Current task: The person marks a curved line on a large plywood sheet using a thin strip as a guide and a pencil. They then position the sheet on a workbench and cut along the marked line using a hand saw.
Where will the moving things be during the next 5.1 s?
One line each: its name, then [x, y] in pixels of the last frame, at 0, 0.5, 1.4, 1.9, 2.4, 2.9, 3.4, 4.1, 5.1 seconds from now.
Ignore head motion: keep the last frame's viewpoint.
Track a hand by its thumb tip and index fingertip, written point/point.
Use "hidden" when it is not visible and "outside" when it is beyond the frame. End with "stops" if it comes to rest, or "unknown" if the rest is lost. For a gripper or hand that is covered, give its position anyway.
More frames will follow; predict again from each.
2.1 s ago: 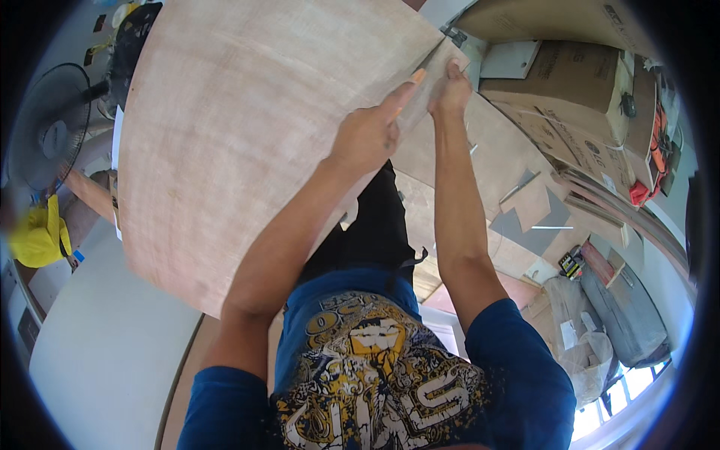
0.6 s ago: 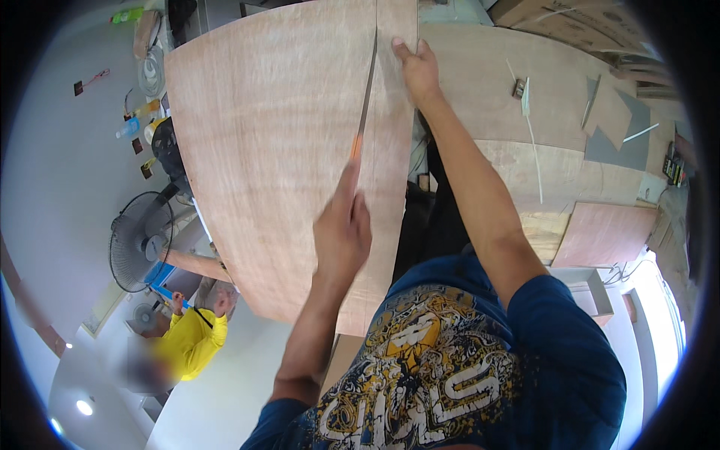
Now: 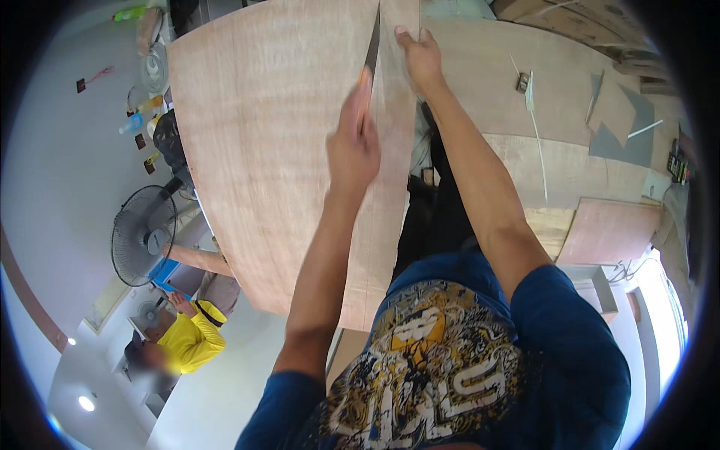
hand saw with orange handle: [368, 70] [365, 124] [385, 46] [380, 41] [369, 142] [379, 83] [379, 154] [373, 136] [412, 178]
left hand: [368, 122]/[362, 88] [359, 192]/[360, 148] [383, 98]/[379, 56] [378, 90]/[378, 49] [367, 216]/[361, 175] [387, 152]/[381, 109] [386, 233]/[377, 193] [381, 206]/[370, 168] [414, 254]/[404, 219]
right hand: [397, 33]/[407, 35] [401, 30]/[404, 31] [402, 31]/[406, 33] [398, 33]/[401, 36] [407, 30]/[411, 33] [408, 43]/[407, 43] [418, 39]/[417, 36] [416, 53]/[421, 48] [434, 50]/[432, 48]

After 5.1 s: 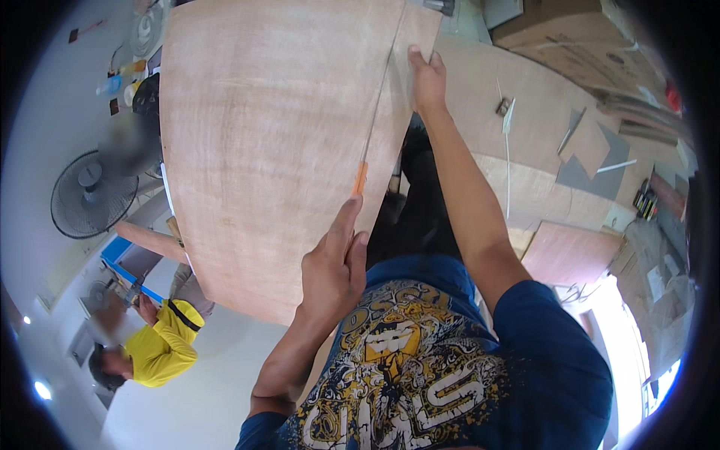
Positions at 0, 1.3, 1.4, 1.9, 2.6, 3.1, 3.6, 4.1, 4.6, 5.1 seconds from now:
hand saw with orange handle: [364, 157] [462, 135] [442, 198] [426, 144] [410, 174] [421, 147] [431, 82] [429, 79] [419, 121] [406, 181]
left hand: [358, 234]/[351, 196] [445, 205]/[457, 162] [424, 278]/[434, 235] [412, 215]/[420, 172] [394, 254]/[401, 212] [413, 228]/[419, 186] [427, 142]/[428, 109] [425, 134]/[432, 94] [405, 188]/[415, 148] [382, 258]/[395, 221]
right hand: [411, 49]/[410, 48] [475, 69]/[471, 65] [473, 75]/[470, 71] [461, 58]/[459, 55] [460, 63]/[458, 59] [459, 55]/[463, 57] [458, 59]/[455, 55] [457, 55]/[456, 51] [463, 60]/[462, 57] [465, 60]/[465, 56]

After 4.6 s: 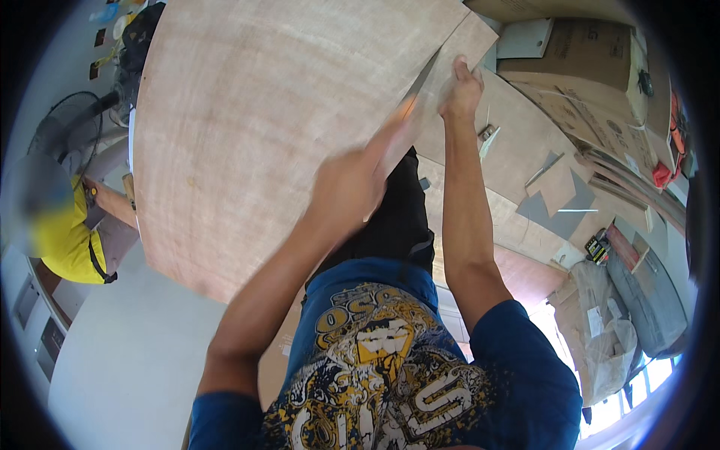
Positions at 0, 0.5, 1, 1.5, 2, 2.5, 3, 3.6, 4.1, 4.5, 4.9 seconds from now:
hand saw with orange handle: [411, 97] [383, 152] [376, 166] [399, 136] [423, 98] [400, 60] [379, 57] [380, 58] [359, 86] [328, 157] [371, 81]
left hand: [378, 160]/[399, 122] [341, 228]/[363, 191] [346, 248]/[358, 204] [367, 214]/[387, 169] [395, 157]/[414, 118] [381, 120]/[397, 76] [362, 118]/[374, 71] [359, 116]/[375, 72] [335, 152]/[349, 108] [299, 233]/[316, 187] [352, 143]/[365, 99]
right hand: [461, 58]/[459, 56] [463, 58]/[463, 56] [458, 57]/[461, 52] [459, 52]/[465, 55] [466, 46]/[465, 45] [443, 45]/[442, 42] [431, 34]/[428, 37] [423, 30]/[435, 34] [427, 35]/[433, 39] [430, 33]/[441, 41] [433, 32]/[433, 33]

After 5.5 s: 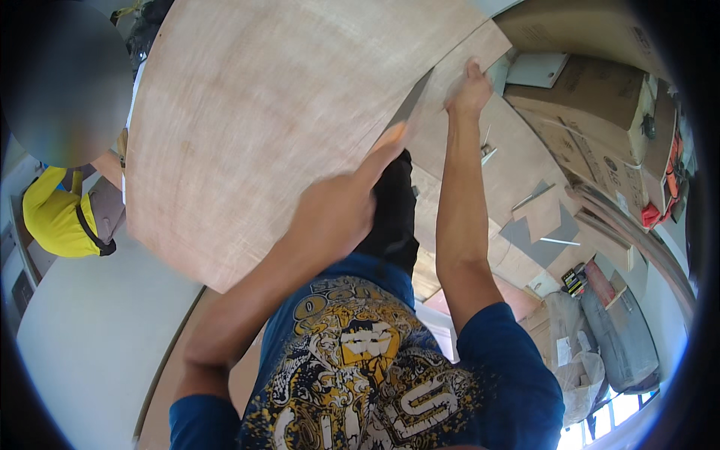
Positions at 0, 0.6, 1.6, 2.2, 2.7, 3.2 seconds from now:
hand saw with orange handle: [398, 124] [420, 101] [416, 98] [383, 138] [372, 129] [413, 157]
left hand: [360, 198]/[389, 145] [389, 157]/[414, 116] [383, 148]/[405, 116] [353, 187]/[372, 153] [349, 188]/[354, 144] [383, 201]/[386, 160]
right hand: [474, 56]/[473, 56] [473, 62]/[472, 60] [472, 64]/[477, 64] [466, 68]/[466, 67] [452, 68]/[449, 67] [438, 246]/[434, 243]

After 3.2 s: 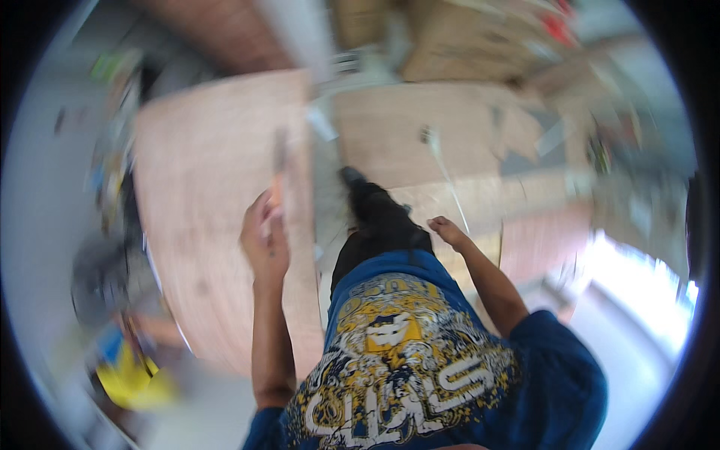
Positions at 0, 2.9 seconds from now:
left hand: [282, 212]/[269, 193] [638, 240]/[635, 236]

